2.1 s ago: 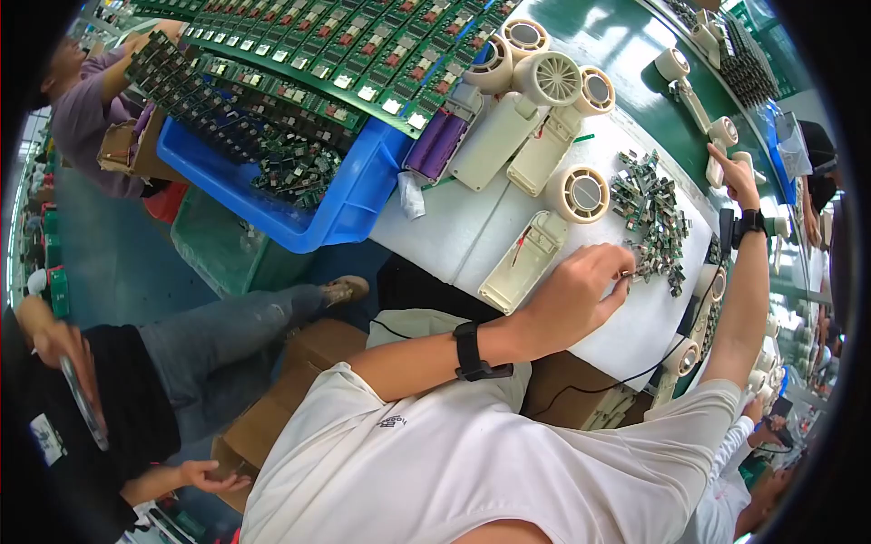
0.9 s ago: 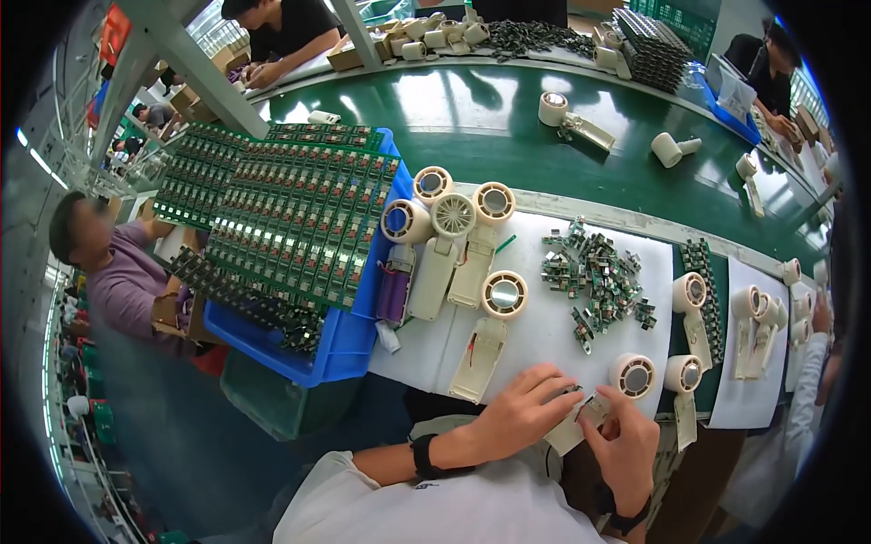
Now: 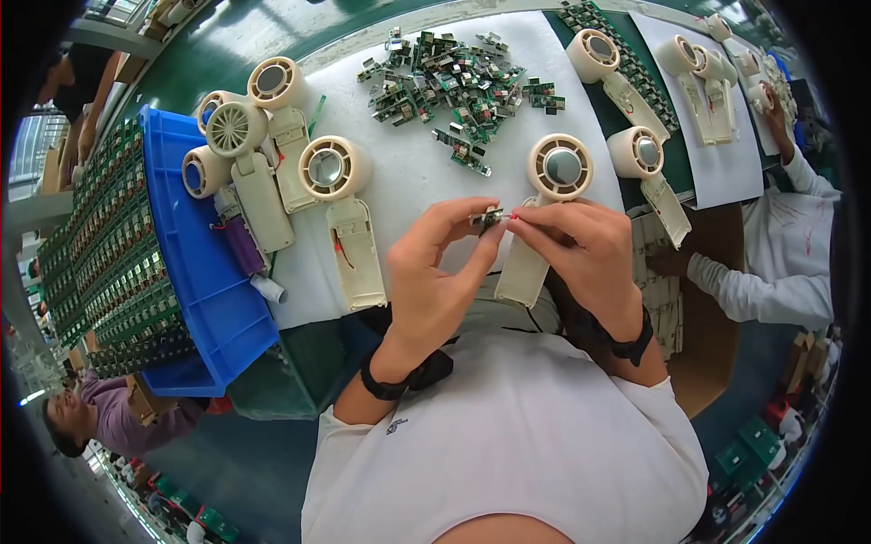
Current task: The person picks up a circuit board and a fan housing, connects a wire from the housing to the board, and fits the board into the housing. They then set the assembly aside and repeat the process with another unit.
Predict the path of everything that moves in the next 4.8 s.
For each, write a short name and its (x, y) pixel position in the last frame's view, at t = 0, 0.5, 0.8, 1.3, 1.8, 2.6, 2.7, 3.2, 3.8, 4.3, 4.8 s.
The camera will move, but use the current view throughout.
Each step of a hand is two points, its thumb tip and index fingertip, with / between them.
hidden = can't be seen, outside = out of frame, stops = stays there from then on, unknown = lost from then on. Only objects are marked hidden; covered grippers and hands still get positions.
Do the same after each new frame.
small green circuit board: (487, 218) (504, 261) (485, 220) (509, 231) (514, 249) (515, 233) (514, 230) (523, 234) (521, 241) (522, 237) (528, 214)
left hand: (493, 235)/(490, 205) (505, 266)/(511, 235) (485, 238)/(487, 191) (496, 244)/(512, 209) (497, 261)/(515, 232) (495, 249)/(507, 218) (493, 246)/(505, 214) (497, 248)/(512, 220) (496, 251)/(517, 228) (494, 252)/(511, 225) (505, 237)/(501, 189)
right hand: (518, 225)/(522, 207) (527, 232)/(521, 213) (524, 229)/(518, 215) (532, 238)/(528, 230) (532, 252)/(532, 234) (525, 264)/(523, 248) (524, 263)/(521, 249) (542, 245)/(539, 233) (543, 246)/(534, 234) (523, 251)/(521, 234) (555, 168)/(514, 102)

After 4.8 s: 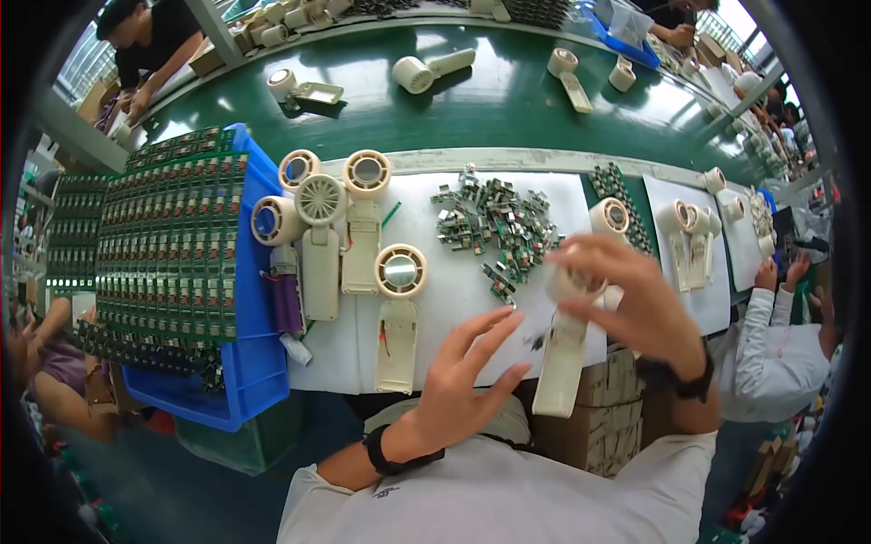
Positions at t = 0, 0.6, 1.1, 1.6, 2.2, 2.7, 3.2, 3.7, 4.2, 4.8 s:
cream fan housing: (566, 333) (367, 125) stops
cream fan housing: (430, 68) (412, 66) (460, 56) (547, 361) (541, 364) (543, 353) (544, 348) (553, 346) (562, 347) (563, 348)
small green circuit board: (536, 340) (448, 207) (361, 93) hidden hidden hidden hidden hidden hidden hidden
small green circuit board: hidden hidden hidden (483, 315) (489, 320) (491, 370) (493, 339) (490, 348) (519, 337) (536, 342)
left hand: (517, 355)/(528, 319) (520, 306)/(523, 283) (525, 302)/(525, 280) (477, 349)/(496, 333) (479, 336)/(494, 307) (494, 378)/(490, 367) (494, 355)/(493, 346) (483, 361)/(497, 336) (514, 351)/(526, 327) (519, 353)/(536, 328)
right hand: (569, 310)/(554, 258) (411, 71)/(404, 46) (516, 37)/outside (554, 325)/(582, 310) (545, 387)/(527, 373) (539, 367)/(530, 348) (523, 349)/(532, 340) (524, 354)/(524, 342) (540, 355)/(541, 342) (548, 354)/(550, 346)

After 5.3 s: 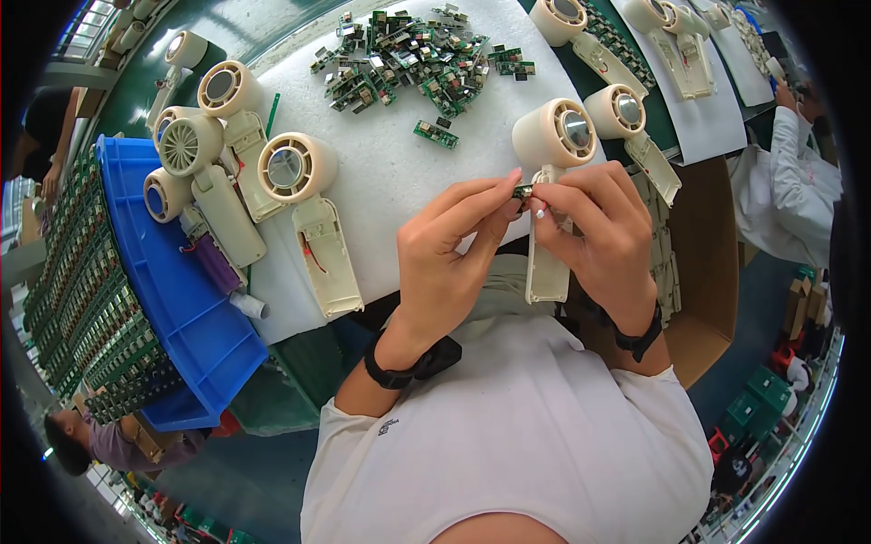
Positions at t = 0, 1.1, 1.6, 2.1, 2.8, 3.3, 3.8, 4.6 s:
cream fan housing: (550, 190) (539, 196) (539, 194) (546, 217) (528, 215) (546, 212) (525, 207) (225, 10)
small green circuit board: (523, 193) (513, 190) (520, 186) (516, 197) (510, 215) (498, 213) (484, 211) (206, 22)
small green circuit board: (435, 133) (435, 133) (435, 133) (435, 133) (435, 133) (435, 133) (435, 133) (441, 159)
left hand: (511, 214)/(520, 176) (499, 213)/(506, 173) (500, 206)/(511, 169) (520, 223)/(540, 184) (516, 210)/(527, 170) (524, 221)/(528, 181) (508, 219)/(495, 167) (463, 194)/(461, 154)
right hand: (546, 199)/(544, 190) (541, 206)/(536, 185) (546, 197)/(545, 184) (568, 192)/(571, 187) (538, 188)/(539, 173) (543, 192)/(536, 173) (572, 145)/(546, 72) outside

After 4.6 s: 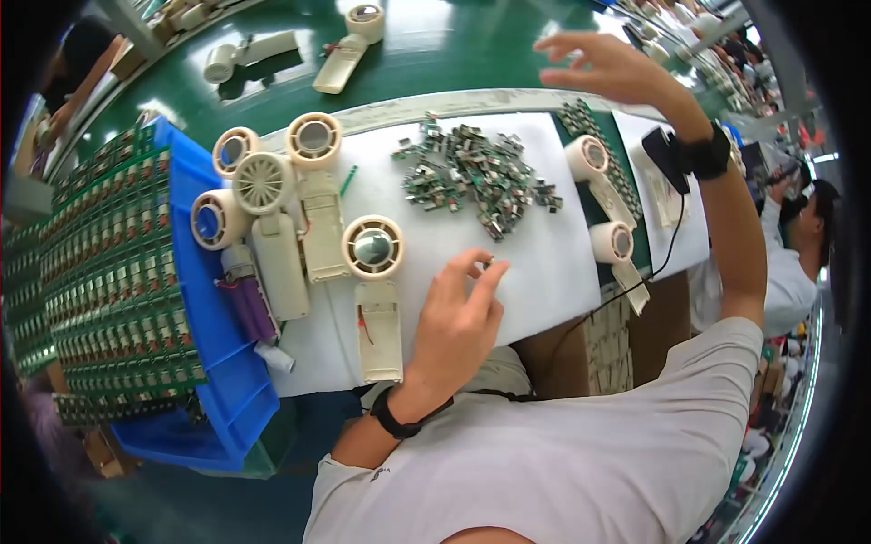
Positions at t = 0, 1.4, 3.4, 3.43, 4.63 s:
cream fan housing: (599, 181) (564, 301) stops
small green circuit board: (483, 267) (552, 360) (527, 296) (528, 295) (535, 300)
left hand: (492, 298)/(503, 268) (527, 375)/(554, 363) (537, 307)/(529, 289) (537, 307)/(528, 289) (526, 313)/(538, 288)
right hand: (545, 82)/(541, 51) (546, 330)/(544, 304) (544, 314)/(542, 297) (544, 313)/(542, 296) (548, 311)/(550, 300)

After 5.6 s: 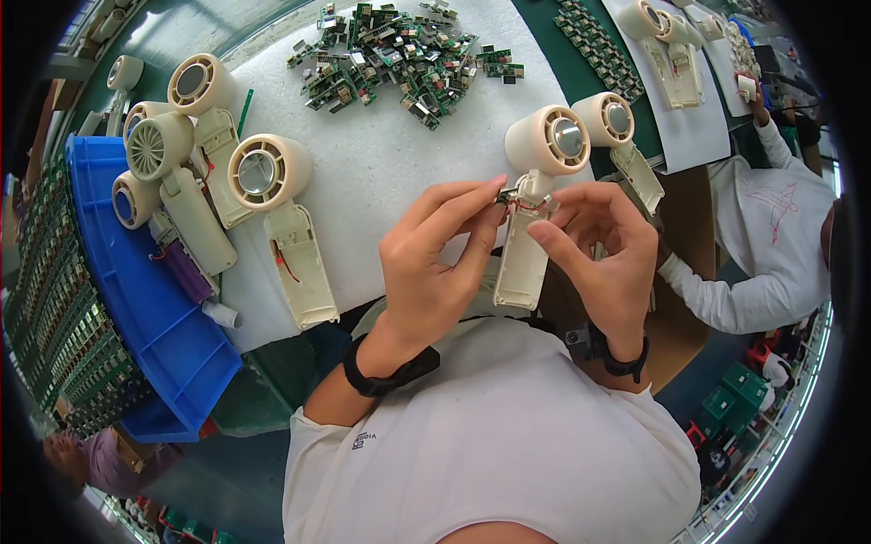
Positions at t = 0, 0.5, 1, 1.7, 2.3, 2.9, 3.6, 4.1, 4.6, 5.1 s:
cream fan housing: (533, 197) (537, 199) (536, 200) (528, 205) (532, 207) outside outside stops
cream fan housing: (619, 146) (619, 146) (619, 146) (619, 146) (619, 146) (619, 146) (620, 148) (539, 173) stops
small green circuit board: (508, 196) (506, 196) (514, 203) (512, 208) (496, 197) outside hidden hidden hidden hidden
small green circuit board: hidden hidden hidden hidden hidden hidden (443, 172) (463, 192) (497, 250) (492, 250)
left hand: (492, 217)/(501, 177) (496, 213)/(506, 183) (495, 221)/(513, 185) (488, 230)/(511, 197) (457, 149)/(428, 98) (446, 170)/(443, 146) (450, 184)/(453, 149) (465, 206)/(465, 173) (494, 260)/(512, 238) (494, 258)/(512, 238)
right hand: (540, 223)/(546, 192) (542, 197)/(537, 184) (533, 220)/(536, 208) (517, 221)/(516, 205) (542, 163)/(529, 101) outside (608, 162)/(592, 97) (550, 137)/(567, 95) (530, 208)/(503, 178) (534, 211)/(502, 187)

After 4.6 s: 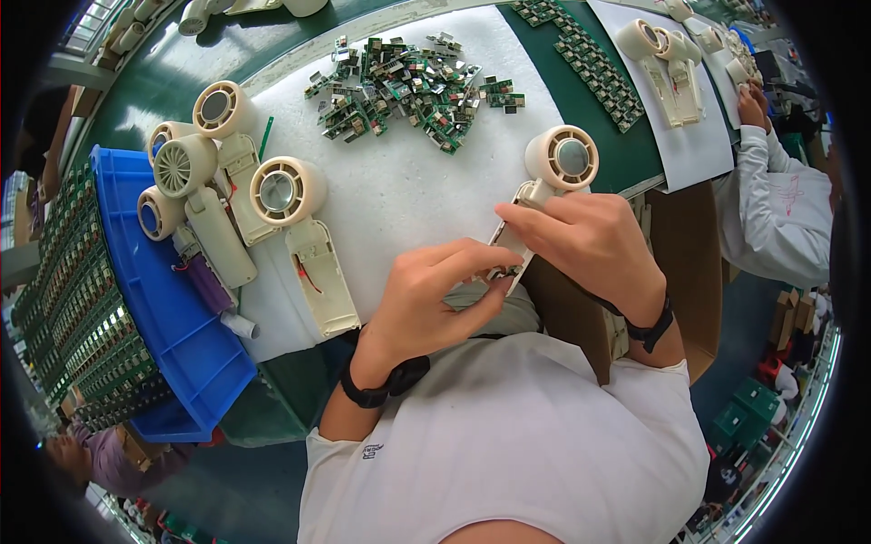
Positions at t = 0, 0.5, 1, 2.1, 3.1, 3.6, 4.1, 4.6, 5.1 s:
cream fan housing: (536, 201) (537, 204) (538, 204) (540, 205) (550, 189) (542, 202) (536, 199) (531, 212) (535, 213)
small green circuit board: (499, 272) (495, 272) (498, 267) (485, 233) (520, 238) (483, 246) (482, 200) (491, 210) (507, 216)
left hand: (497, 281)/(513, 260) (497, 279)/(513, 260) (495, 277)/(514, 258) (496, 239)/(489, 211) (515, 242)/(524, 221) (494, 261)/(482, 234) (485, 219)/(479, 183) (482, 226)/(489, 192) (491, 235)/(501, 203)
right hand: (532, 231)/(506, 204) (536, 235)/(504, 213) (537, 225)/(519, 213) (518, 217)/(514, 204) (511, 221)/(499, 197) (506, 222)/(501, 200) (516, 212)/(514, 201) (513, 221)/(513, 212) (524, 219)/(522, 212)

